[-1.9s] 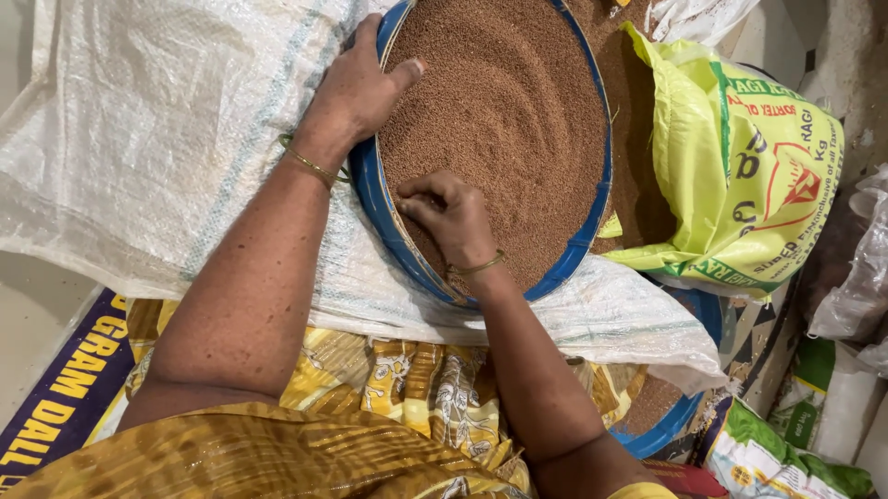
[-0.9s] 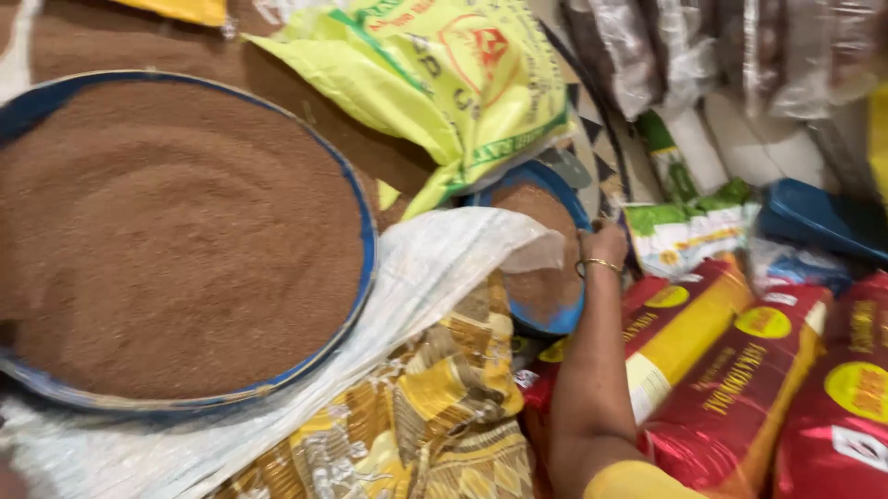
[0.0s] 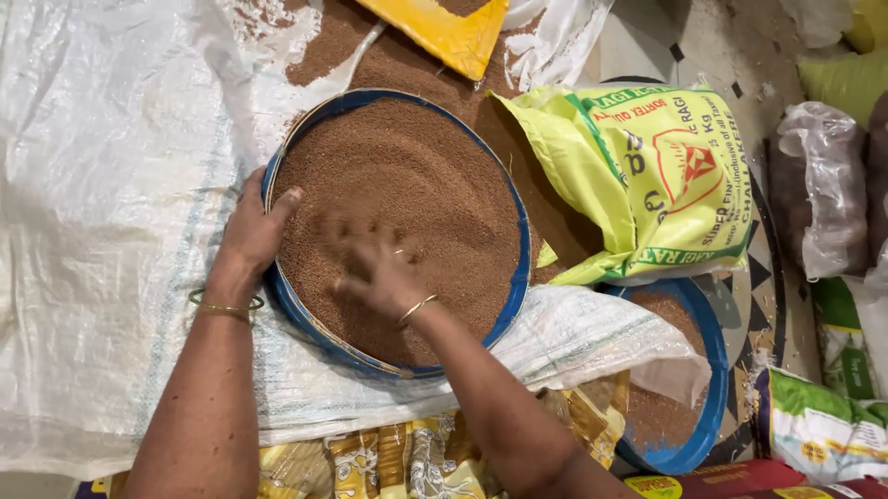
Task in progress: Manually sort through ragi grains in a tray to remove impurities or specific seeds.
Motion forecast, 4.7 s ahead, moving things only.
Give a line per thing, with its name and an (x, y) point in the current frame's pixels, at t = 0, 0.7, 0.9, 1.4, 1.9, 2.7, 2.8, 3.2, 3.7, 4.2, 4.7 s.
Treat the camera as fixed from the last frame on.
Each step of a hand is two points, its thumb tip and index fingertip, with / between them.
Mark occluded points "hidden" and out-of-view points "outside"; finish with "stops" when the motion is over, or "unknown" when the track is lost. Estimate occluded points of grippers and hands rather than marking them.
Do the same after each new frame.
right hand: (339, 285)/(352, 238) (449, 256)/(445, 245) (426, 249)/(424, 239) (456, 255)/(454, 251) (418, 290)/(418, 284) (578, 278)/(582, 269) (528, 277)/(527, 273) (493, 285)/(494, 284) (603, 277)/(620, 264) (481, 312)/(482, 307) (619, 284)/(636, 274)

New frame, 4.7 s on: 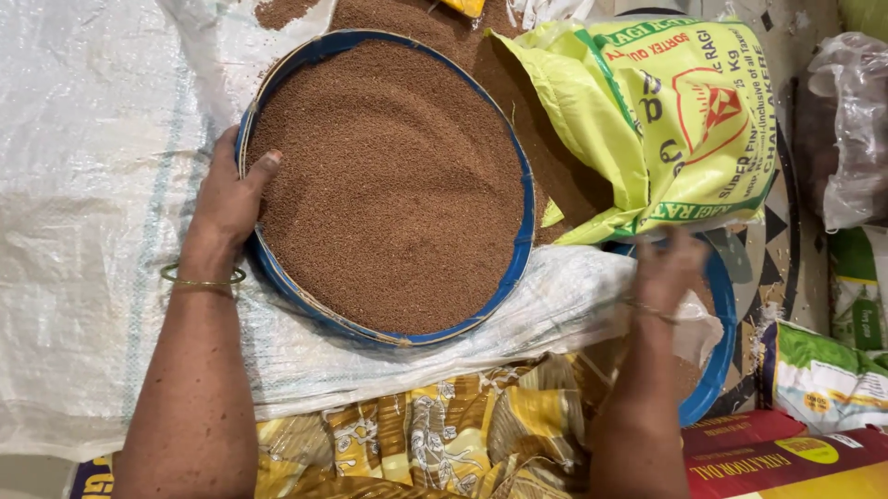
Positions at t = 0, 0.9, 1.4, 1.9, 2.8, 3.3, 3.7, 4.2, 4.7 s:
right hand: (632, 241)/(651, 229) (494, 246)/(492, 246) (473, 216)/(472, 210) (655, 236)/(677, 227) (505, 223)/(494, 210) (472, 242)/(469, 233) (477, 236)/(474, 238) (435, 243)/(433, 236) (458, 205)/(455, 200)

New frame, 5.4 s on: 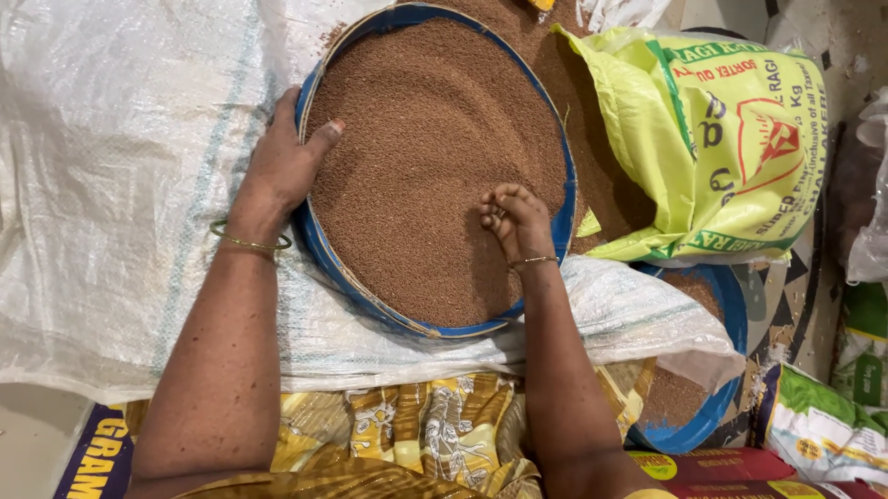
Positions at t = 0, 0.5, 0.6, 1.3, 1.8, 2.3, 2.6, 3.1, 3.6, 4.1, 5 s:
right hand: (493, 195)/(491, 194) (468, 204)/(467, 202) (480, 196)/(478, 195) (481, 180)/(484, 187) (459, 197)/(460, 193) (469, 180)/(467, 179) (441, 186)/(440, 183) (475, 175)/(474, 175) (466, 179)/(464, 181) (433, 241)/(430, 237) (574, 210)/(574, 207)

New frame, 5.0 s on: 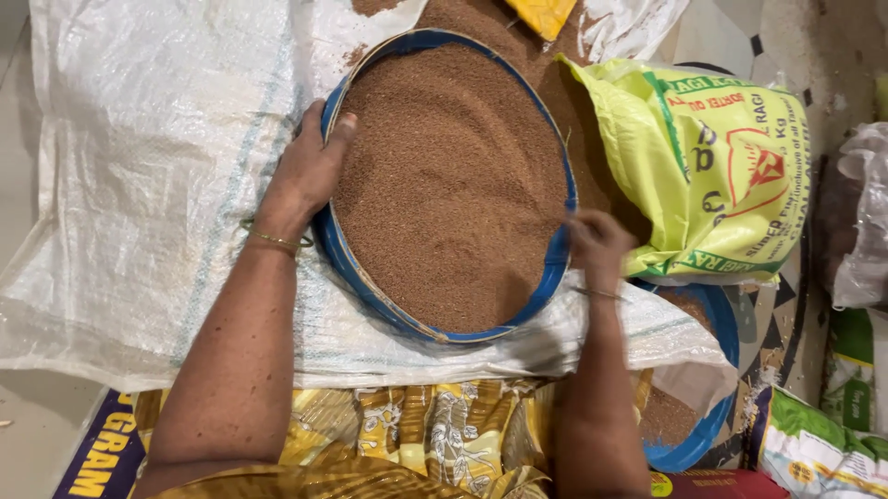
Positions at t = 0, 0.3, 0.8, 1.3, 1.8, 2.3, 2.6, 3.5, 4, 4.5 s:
right hand: (576, 223)/(577, 220) (681, 258)/(699, 252) (463, 134)/(481, 131) (370, 277)/(361, 232) (476, 225)/(469, 209) (391, 158)/(390, 154) (469, 154)/(469, 153) (473, 159)/(471, 158) (453, 209)/(454, 206) (481, 217)/(479, 215)

